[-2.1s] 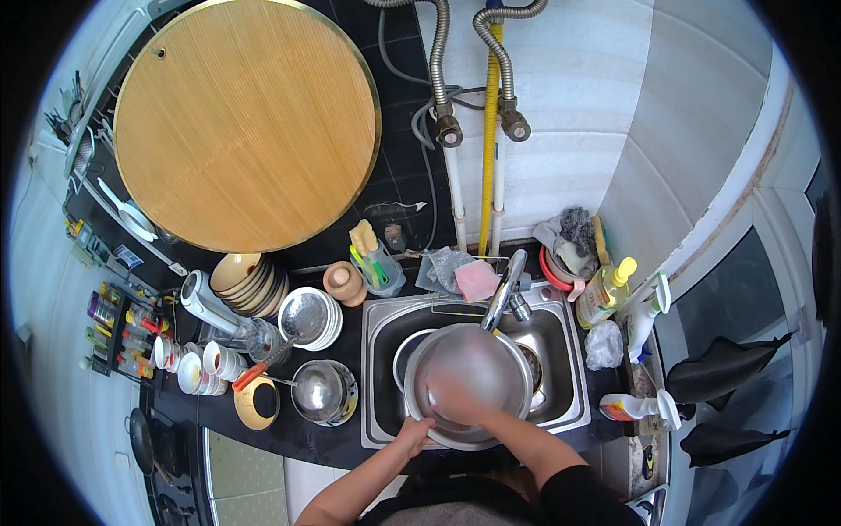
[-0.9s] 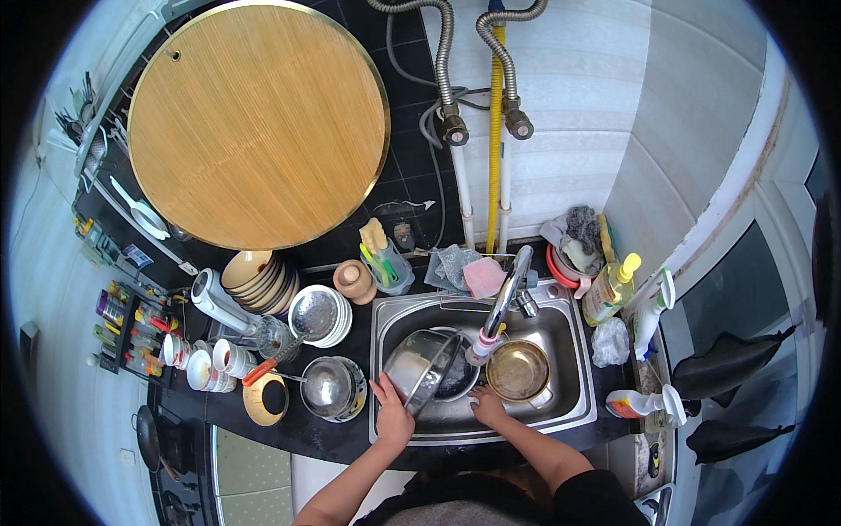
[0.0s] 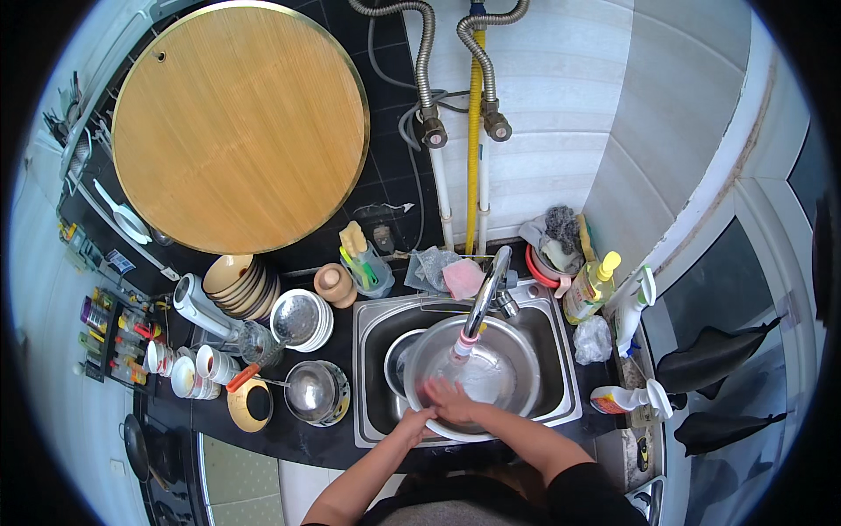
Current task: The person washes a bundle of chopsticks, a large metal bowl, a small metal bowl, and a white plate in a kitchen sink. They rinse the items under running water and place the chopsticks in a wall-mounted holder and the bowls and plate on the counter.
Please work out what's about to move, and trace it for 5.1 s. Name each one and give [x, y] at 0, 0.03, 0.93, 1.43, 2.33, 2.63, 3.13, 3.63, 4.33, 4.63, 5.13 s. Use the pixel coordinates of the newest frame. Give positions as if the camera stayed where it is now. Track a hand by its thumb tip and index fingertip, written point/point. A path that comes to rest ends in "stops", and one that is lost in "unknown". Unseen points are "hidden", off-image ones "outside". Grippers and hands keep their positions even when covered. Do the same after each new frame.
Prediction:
large metal bowl: [473, 376] [466, 376] [447, 379] [448, 377] [477, 388] [470, 390] [480, 393] [480, 407] [436, 388] [451, 391] [416, 379]
left hand: [435, 414]/[437, 408] [432, 414]/[434, 408] [418, 415]/[408, 392] [420, 414]/[399, 389] [437, 419]/[434, 405] [436, 419]/[434, 410] [439, 421]/[442, 415] [435, 433]/[438, 426] [406, 423]/[399, 407] [418, 424]/[411, 407] [398, 417]/[369, 383]
right hand: [432, 413]/[429, 385] [439, 413]/[439, 387] [458, 414]/[458, 394] [459, 409]/[465, 388] unknown

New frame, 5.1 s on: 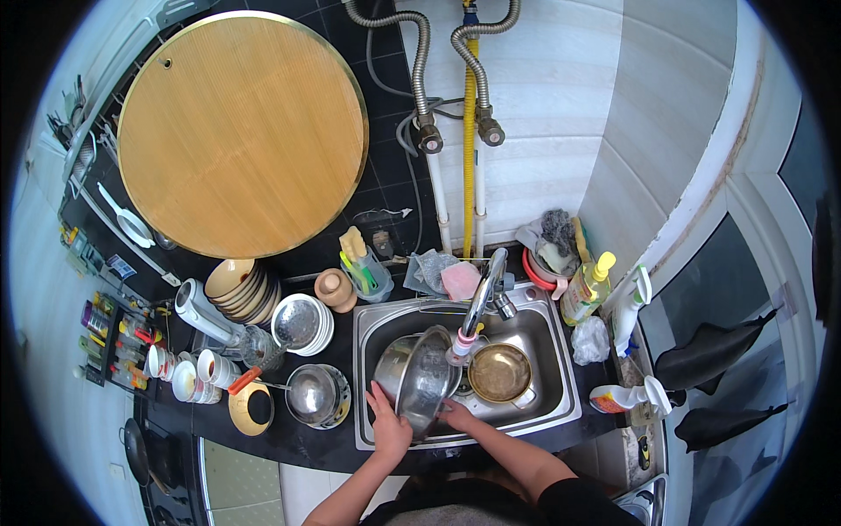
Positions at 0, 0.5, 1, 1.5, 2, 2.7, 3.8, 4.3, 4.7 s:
large metal bowl: [418, 381] [423, 379] [473, 399] [512, 400] [491, 415] [468, 410] [512, 407] [510, 398] [493, 396]
left hand: [400, 418]/[371, 384] [398, 411]/[376, 380] [424, 419]/[426, 413] [460, 385]/[457, 361] [478, 372]/[472, 340] [463, 364]/[451, 333] [471, 379]/[470, 361] [477, 371]/[478, 349] [489, 417]/[498, 386]
right hand: [436, 412]/[442, 395] [454, 402]/[469, 375] [525, 394]/[526, 394] [559, 420]/[560, 414] [541, 432]/[541, 428] [515, 426]/[514, 421] [553, 440]/[555, 429] [540, 439]/[545, 427] [529, 434]/[531, 426]

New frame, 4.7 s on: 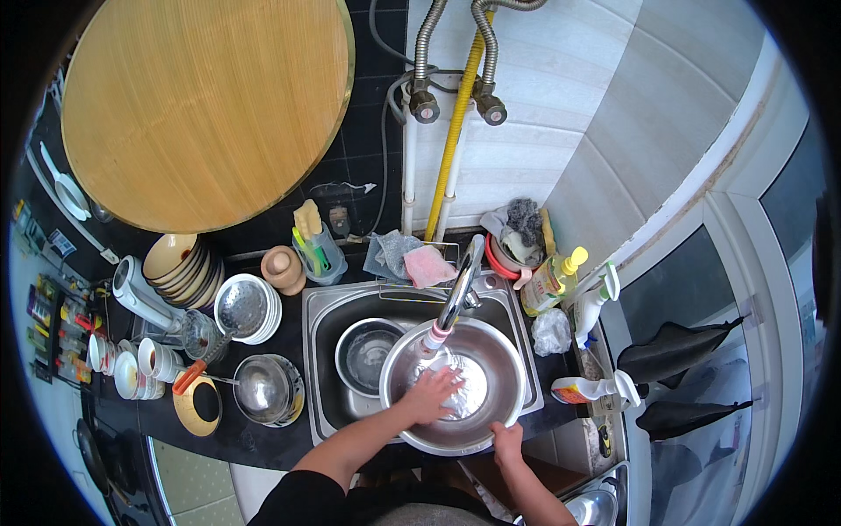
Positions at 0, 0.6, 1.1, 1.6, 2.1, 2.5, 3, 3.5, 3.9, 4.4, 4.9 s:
large metal bowl: [452, 387] [431, 398] [430, 403] [423, 399] [390, 380] [386, 400] [384, 376] [379, 369] [373, 364] [379, 377] [384, 379]
left hand: [449, 408]/[457, 377] [390, 358]/[392, 340] [380, 381]/[387, 368] [370, 401]/[374, 385] [348, 386]/[347, 393] [349, 353]/[343, 347] [339, 381]/[343, 370] [339, 393]/[340, 380] [342, 388]/[339, 391] [330, 360]/[334, 347] [341, 399]/[341, 387]
right hand: [492, 425]/[493, 417] [483, 413]/[483, 414] [472, 382]/[479, 374] [410, 364]/[415, 330] [435, 383]/[433, 371] [414, 363]/[407, 350] [419, 377]/[426, 371] [417, 354]/[426, 349] [419, 373]/[420, 371] [416, 344]/[423, 340] [395, 420]/[399, 397]

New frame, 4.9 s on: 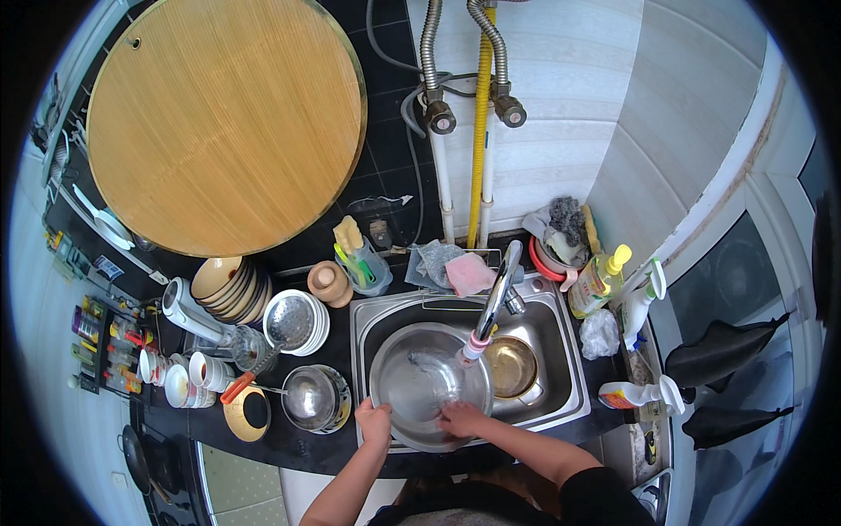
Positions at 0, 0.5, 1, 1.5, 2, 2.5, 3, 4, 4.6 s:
large metal bowl: [431, 387] [439, 389] [436, 381] [446, 396] [449, 387] [454, 386] [454, 383] [480, 374] [477, 359]
left hand: [387, 407]/[387, 396] [397, 414]/[395, 403] [396, 400]/[388, 393] [400, 360]/[389, 373] [409, 360]/[409, 376] [406, 359]/[411, 372] [408, 360]/[414, 373] [431, 355]/[440, 358] [423, 346]/[433, 348]
right hand: [441, 427]/[447, 404] [438, 404]/[440, 382] [449, 432]/[463, 421] [466, 367]/[473, 367] [468, 338]/[477, 327] [431, 379]/[429, 366] [448, 358]/[447, 346] [533, 378]/[527, 375] [528, 369]/[525, 362]

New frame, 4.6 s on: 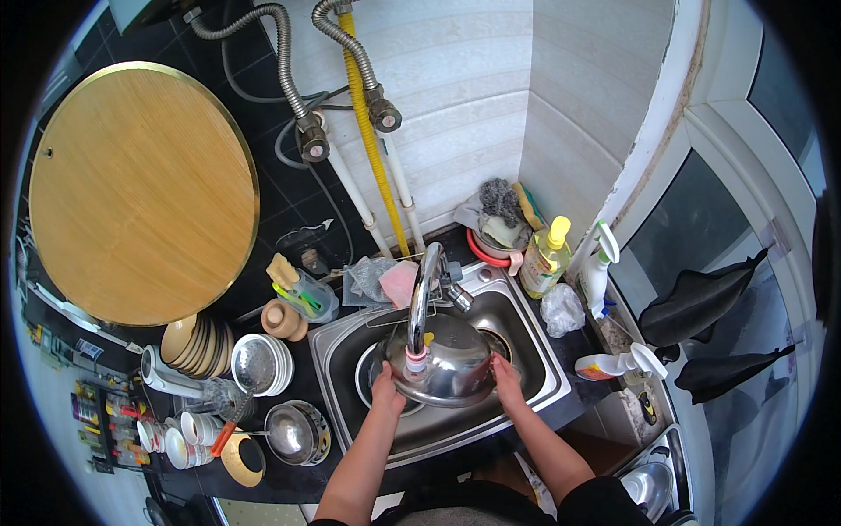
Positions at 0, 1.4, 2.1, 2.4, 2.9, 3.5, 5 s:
large metal bowl: [442, 362] [423, 352] [442, 360] [433, 390] [402, 387] [415, 397] [424, 385]
left hand: [385, 361]/[396, 361] [380, 370]/[386, 368] [410, 399]/[413, 388] [372, 390]/[383, 387] [334, 370]/[349, 381] [375, 383]/[382, 397] [382, 374]/[393, 385]
right hand: [496, 361]/[494, 354] [477, 349]/[473, 348] [498, 363]/[489, 367] [490, 369]/[475, 373] [450, 352]/[442, 361] [411, 370]/[416, 359] [399, 406]/[392, 396]

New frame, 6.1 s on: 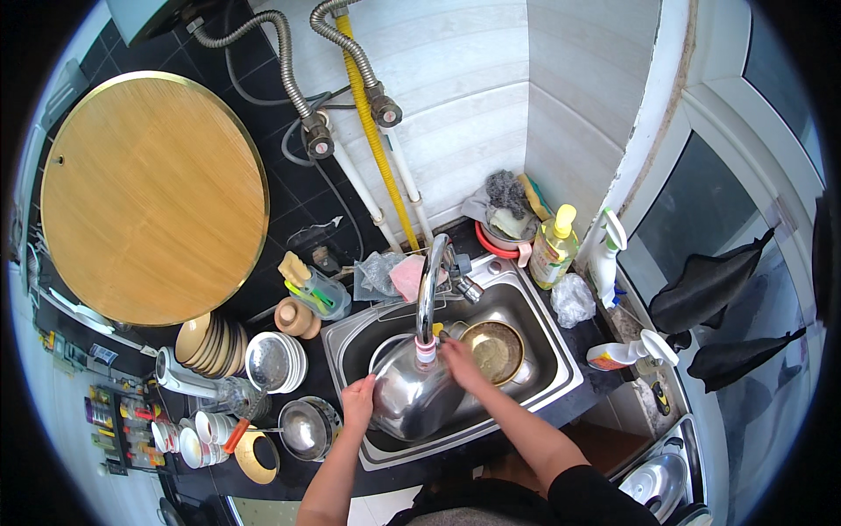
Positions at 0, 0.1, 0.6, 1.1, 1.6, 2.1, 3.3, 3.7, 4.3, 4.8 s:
large metal bowl: [417, 389] [416, 390] [424, 392] [469, 378] [437, 390] [429, 384] [432, 390] [425, 380] [414, 376] [421, 380]
left hand: [372, 377]/[378, 389] [361, 375]/[368, 389] [371, 371]/[375, 378] [422, 364]/[424, 363] [407, 363]/[409, 378] [389, 371]/[396, 385] [392, 379]/[400, 393] [373, 375]/[385, 383] [360, 375]/[377, 377] [362, 385]/[373, 386]
right hand: [441, 351]/[443, 343] [458, 343]/[461, 338] [446, 343]/[450, 349] [475, 331]/[485, 335] [446, 340]/[450, 322] [415, 387]/[413, 366] [421, 386]/[412, 373] [458, 344]/[459, 332] [458, 366]/[465, 347] [475, 344]/[468, 350]

